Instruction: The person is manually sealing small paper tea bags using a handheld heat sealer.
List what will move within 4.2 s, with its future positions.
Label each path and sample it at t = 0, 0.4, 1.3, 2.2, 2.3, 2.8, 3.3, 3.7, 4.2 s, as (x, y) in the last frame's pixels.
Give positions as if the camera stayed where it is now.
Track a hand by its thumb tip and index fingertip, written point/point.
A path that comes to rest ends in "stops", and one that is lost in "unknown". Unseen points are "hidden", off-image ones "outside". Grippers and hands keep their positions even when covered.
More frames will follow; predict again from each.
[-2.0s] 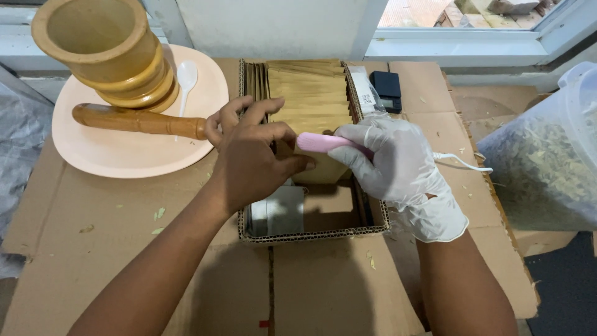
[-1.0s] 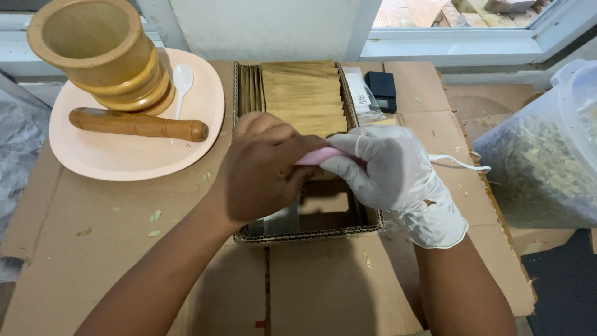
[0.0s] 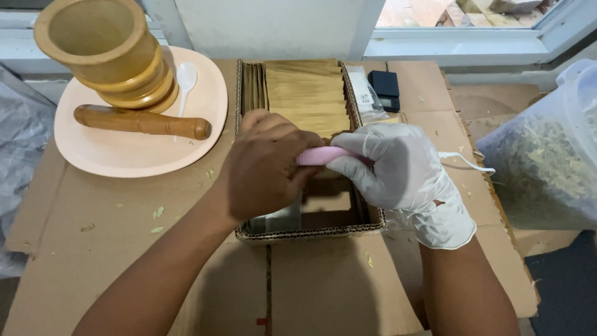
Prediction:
pink handheld heat sealer: (349, 157) (345, 158) (348, 144) (417, 131) (439, 135) (462, 147) (449, 150) (462, 176) (462, 176)
brown paper tea sachet: (322, 175) (323, 178) (316, 163) (356, 139) (356, 139) (356, 139) (356, 139) (336, 146) (314, 155)
left hand: (323, 165)/(318, 147) (336, 164)/(314, 152) (300, 168)/(298, 131) (405, 173)/(357, 140) (429, 165)/(424, 96) (454, 201)/(452, 132) (444, 196)/(436, 122) (333, 158)/(354, 126) (295, 145)/(301, 120)
right hand: (322, 157)/(316, 162) (315, 159)/(321, 166) (328, 147)/(335, 136) (393, 148)/(409, 108) (408, 145)/(421, 107) (445, 151)/(459, 155) (444, 130)/(455, 117) (378, 131)/(381, 104) (326, 145)/(325, 116)

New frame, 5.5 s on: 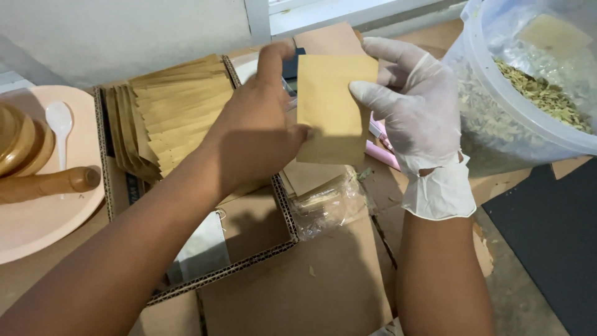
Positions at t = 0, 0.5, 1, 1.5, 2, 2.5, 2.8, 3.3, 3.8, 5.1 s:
brown paper tea sachet: (334, 109) (323, 131) (318, 137) (296, 116) (149, 165) (147, 163) (180, 161) (195, 174) (178, 151) (194, 177)
left hand: (313, 126)/(292, 52) (317, 140)/(305, 87) (310, 141)/(291, 106) (290, 126)/(276, 63) (141, 171)/(145, 118) (132, 178)/(129, 115) (168, 187)/(164, 190) (172, 190)/(161, 195) (162, 186)/(164, 200) (156, 175)/(162, 173)
right hand: (354, 87)/(368, 45) (335, 103)/(338, 63) (322, 99)/(323, 82) (318, 78)/(325, 65) (193, 140)/(189, 107) (178, 139)/(163, 82) (207, 148)/(196, 103) (221, 163)/(205, 139) (234, 156)/(230, 136) (244, 148)/(202, 141)

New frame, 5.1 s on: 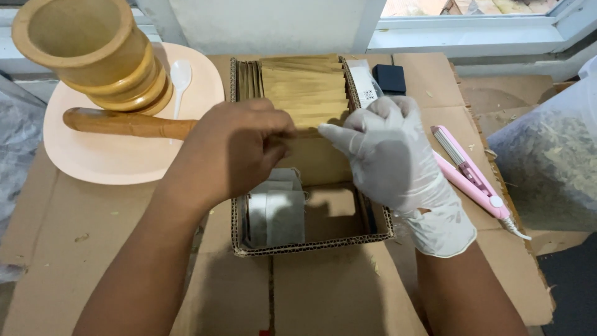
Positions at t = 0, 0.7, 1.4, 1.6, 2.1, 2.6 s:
left hand: (289, 146)/(291, 146) (280, 153)/(280, 160) (272, 152)/(277, 152) (286, 161)/(284, 146) (350, 245)/(299, 142) (350, 239)/(297, 143)
right hand: (355, 143)/(322, 127) (338, 157)/(341, 148) (333, 166)/(344, 135) (325, 175)/(333, 122) (308, 185)/(313, 126) (305, 192)/(307, 135)

